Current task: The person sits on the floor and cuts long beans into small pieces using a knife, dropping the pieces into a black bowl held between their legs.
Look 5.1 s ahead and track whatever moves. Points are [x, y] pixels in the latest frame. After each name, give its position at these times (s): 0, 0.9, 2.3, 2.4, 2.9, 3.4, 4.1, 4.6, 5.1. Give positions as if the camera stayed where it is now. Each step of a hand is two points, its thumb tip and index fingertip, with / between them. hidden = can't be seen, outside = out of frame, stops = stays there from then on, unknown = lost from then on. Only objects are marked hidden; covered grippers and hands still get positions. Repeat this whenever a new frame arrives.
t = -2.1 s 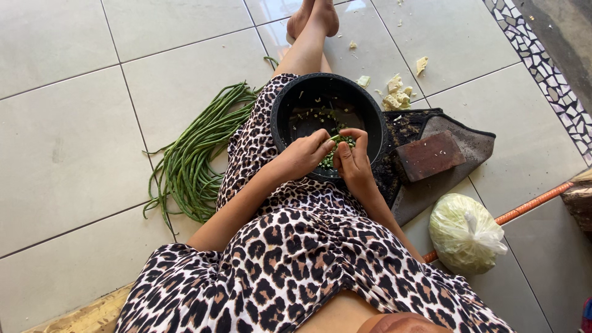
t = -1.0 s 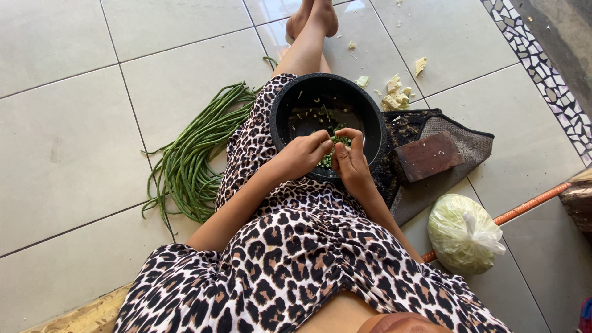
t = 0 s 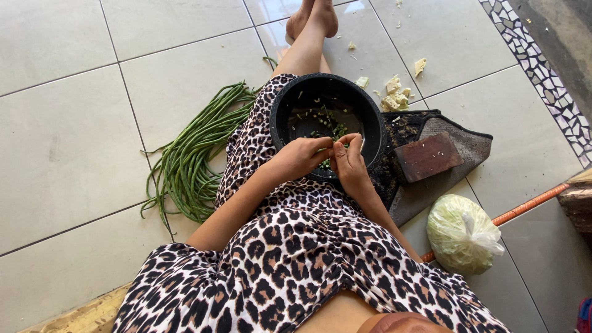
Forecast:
left hand: [333, 153]/[332, 149] [331, 155]/[331, 153] [330, 148]/[325, 147] [330, 152]/[325, 151] [327, 147]/[321, 146] [329, 149]/[323, 147] [327, 154]/[323, 151] [324, 149]/[322, 148] [326, 144]/[319, 142]

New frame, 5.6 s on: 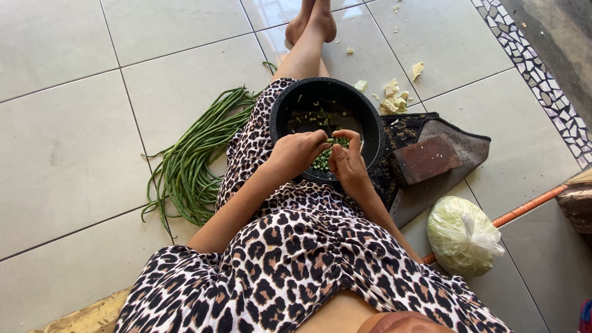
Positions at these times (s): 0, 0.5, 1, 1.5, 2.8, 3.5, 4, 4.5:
left hand: [329, 145]/[320, 144] [327, 150]/[331, 139] [328, 142]/[328, 139] [331, 149]/[331, 142] [332, 154]/[332, 150] [333, 157]/[332, 154] [328, 148]/[326, 144] [330, 156]/[329, 152]

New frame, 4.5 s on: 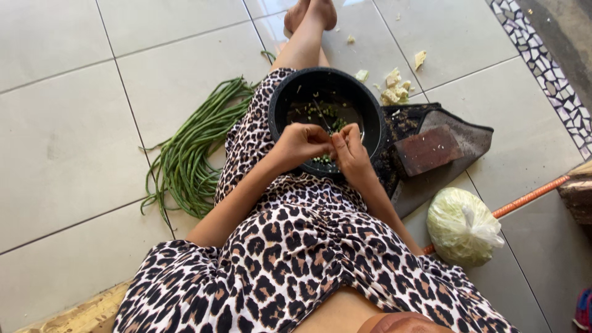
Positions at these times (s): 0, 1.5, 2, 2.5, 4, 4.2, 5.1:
small knife: [325, 119] [235, 113] [269, 81] [323, 90] [330, 102] stops
long green bean: hidden hidden [254, 82] [326, 101] [333, 124] stops
left hand: [330, 148]/[330, 145] [219, 139]/[218, 129] [265, 95]/[250, 79] [321, 108]/[317, 107] [332, 132]/[328, 132] [331, 127]/[327, 128] [328, 127]/[322, 130]
right hand: [337, 132]/[338, 138] [238, 128]/[230, 119] [269, 101]/[264, 86] [338, 114]/[333, 94] [339, 124]/[334, 121] stops

